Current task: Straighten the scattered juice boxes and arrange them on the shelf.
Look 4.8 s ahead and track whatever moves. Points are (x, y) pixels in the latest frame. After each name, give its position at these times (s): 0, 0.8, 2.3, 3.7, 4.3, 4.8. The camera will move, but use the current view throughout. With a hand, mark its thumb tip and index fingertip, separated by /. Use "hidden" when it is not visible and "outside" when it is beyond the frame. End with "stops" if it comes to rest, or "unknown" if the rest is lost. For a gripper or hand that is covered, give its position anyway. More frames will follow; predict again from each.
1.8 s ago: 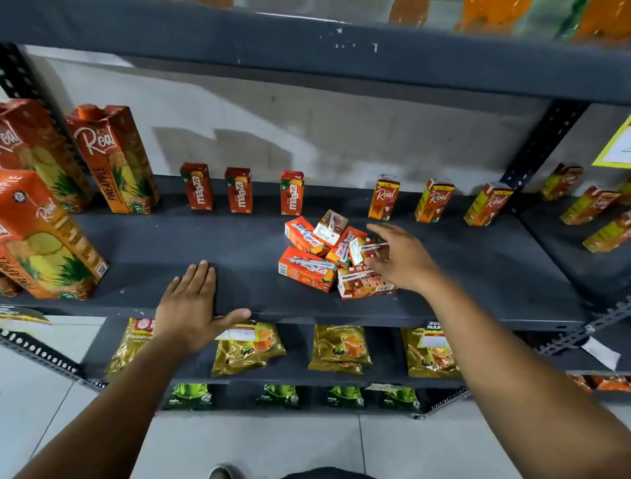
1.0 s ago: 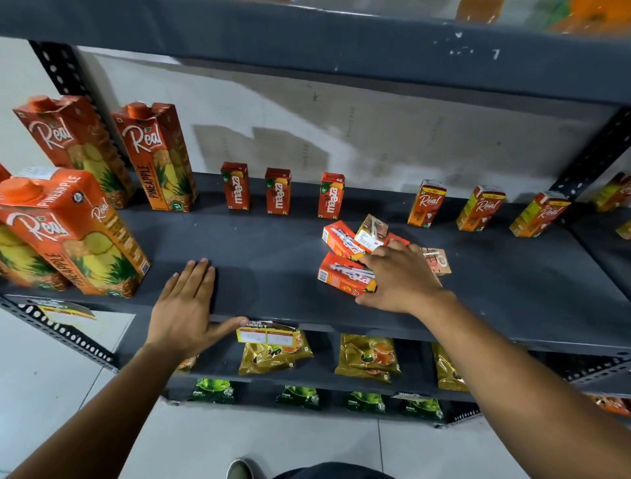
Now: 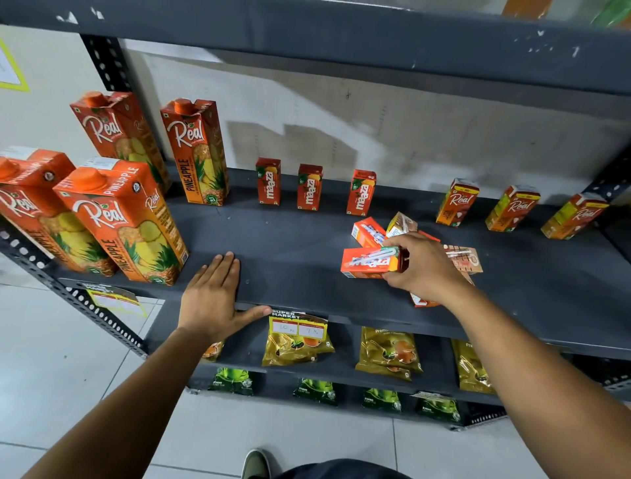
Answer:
small red Maaza juice box: (371, 262) (272, 239) (276, 234) (269, 231) stops
left hand: (269, 306)/(231, 267) (263, 306)/(223, 256) (236, 279)/(221, 264) stops
right hand: (382, 277)/(384, 239) (286, 226)/(252, 212) (274, 229)/(262, 205) (342, 203)/(336, 185) (395, 260)/(398, 217) (420, 246)/(384, 223)

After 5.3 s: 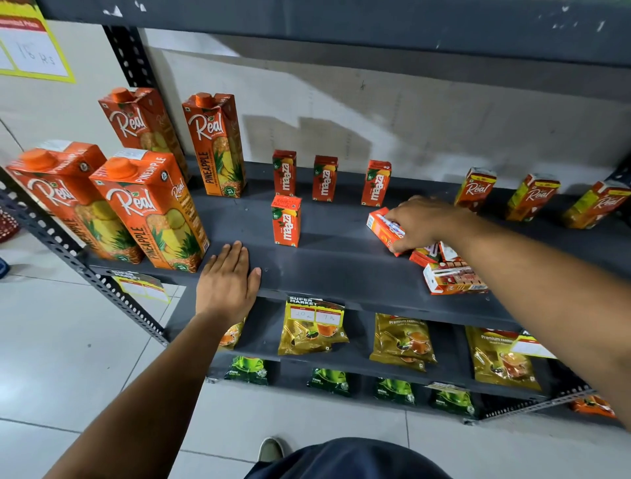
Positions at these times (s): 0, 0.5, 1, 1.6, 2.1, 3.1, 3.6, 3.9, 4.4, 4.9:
small red Maaza juice box: (388, 230) (380, 235) (364, 231) (341, 231) (341, 225) stops
right hand: (388, 251)/(389, 217) (388, 260)/(386, 211) (376, 243)/(365, 210) (355, 216)/(334, 217) (347, 225)/(326, 212) (340, 220)/(344, 205) (387, 195)/(379, 178) (427, 250)/(427, 221) (421, 254)/(408, 226) (439, 259)/(407, 249)

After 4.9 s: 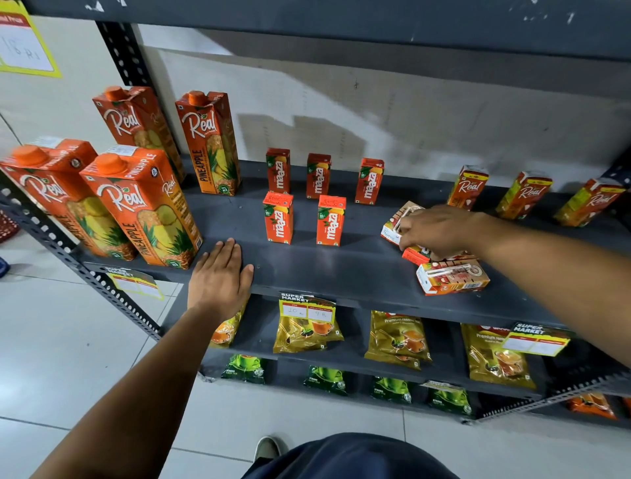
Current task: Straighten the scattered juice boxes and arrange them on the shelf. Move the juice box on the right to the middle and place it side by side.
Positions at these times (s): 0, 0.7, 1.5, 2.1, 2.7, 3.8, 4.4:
small red Maaza juice box: (417, 253) (371, 219) stops
left hand: (248, 265)/(233, 248) (248, 265)/(233, 249) (248, 265)/(233, 251) (247, 265)/(233, 249) (247, 265)/(233, 247) (335, 284)/(321, 261) (369, 281)/(346, 261)
right hand: (431, 256)/(399, 246) (360, 200)/(375, 186) (368, 212)/(358, 191) (377, 216)/(365, 197) (352, 208)/(382, 201) (470, 236)/(448, 221) (448, 273)/(425, 248)

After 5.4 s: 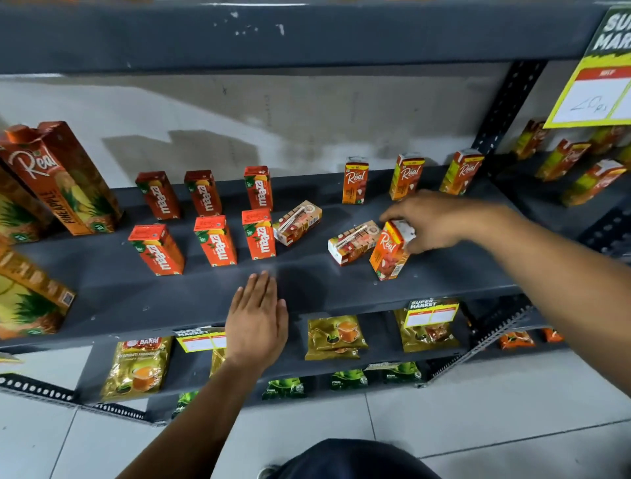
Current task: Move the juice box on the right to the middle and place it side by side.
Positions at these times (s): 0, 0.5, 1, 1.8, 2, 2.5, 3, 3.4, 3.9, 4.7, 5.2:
small orange Real juice box: (391, 250) (427, 216) stops
small orange Real juice box: (354, 242) (354, 242) (354, 242) (354, 242) (354, 242) (339, 250) (339, 236) (349, 216) (351, 214) (362, 219) (363, 220)
left hand: (280, 299)/(268, 285) (320, 282)/(297, 268) (316, 283)/(298, 264) stops
right hand: (404, 251)/(381, 218) (436, 205)/(414, 196) (444, 209)/(418, 202) (436, 215)/(411, 187) (437, 213)/(411, 192) (356, 255)/(323, 231) (344, 244)/(322, 223) (342, 208)/(353, 191) (346, 201)/(349, 191) (355, 206)/(357, 198) (343, 202)/(371, 194)

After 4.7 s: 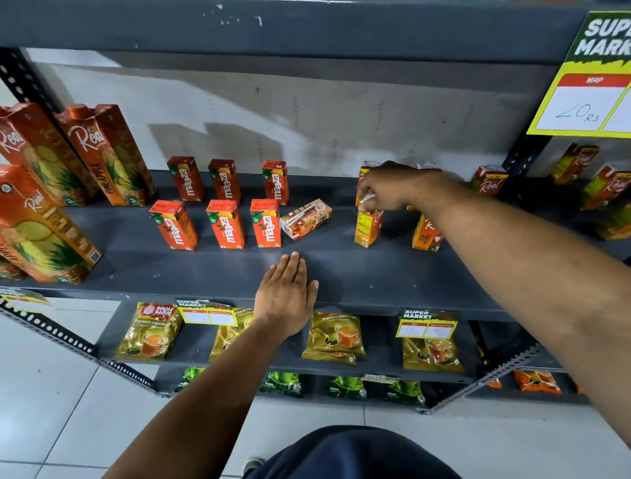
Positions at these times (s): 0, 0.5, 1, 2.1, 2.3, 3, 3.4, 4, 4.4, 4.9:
small orange Real juice box: (306, 218) (306, 218) (296, 226) (319, 187) (341, 170) (486, 193) (492, 228) stops
left hand: (313, 279)/(300, 256) (314, 278)/(300, 255) (280, 276)/(264, 256) (279, 275)/(264, 255) (313, 272)/(298, 251) (374, 277)/(353, 253) (382, 281)/(360, 256) stops
right hand: (359, 208)/(365, 201) (348, 202)/(376, 198) (304, 221)/(290, 208) (322, 193)/(320, 167) (347, 165)/(347, 140) (501, 182)/(502, 173) (509, 218)/(488, 195) (480, 207)/(492, 205) (510, 216)/(482, 199) (513, 220)/(484, 211)

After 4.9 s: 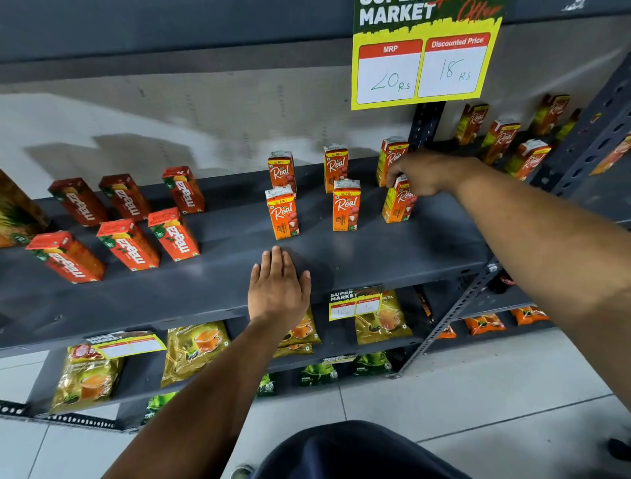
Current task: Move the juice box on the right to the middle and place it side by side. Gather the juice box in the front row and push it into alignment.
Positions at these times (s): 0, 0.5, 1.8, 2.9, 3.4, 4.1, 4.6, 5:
small orange Real juice box: (283, 213) (283, 213) (283, 213) (302, 212) (319, 209) stops
small orange Real juice box: (399, 201) (399, 201) (402, 197) (400, 198) (376, 203) stops
left hand: (304, 270)/(282, 250) (304, 270)/(282, 250) (281, 231)/(253, 221) (309, 219)/(301, 214) (320, 225)/(319, 212) (335, 233)/(307, 203) (339, 224)/(326, 202) (339, 225)/(329, 205)
right hand: (414, 187)/(390, 183) (413, 192)/(390, 185) (414, 185)/(418, 184) (427, 171)/(403, 181) (395, 188)/(386, 184) (367, 229)/(375, 198) (361, 227)/(359, 199) (361, 228)/(356, 200)

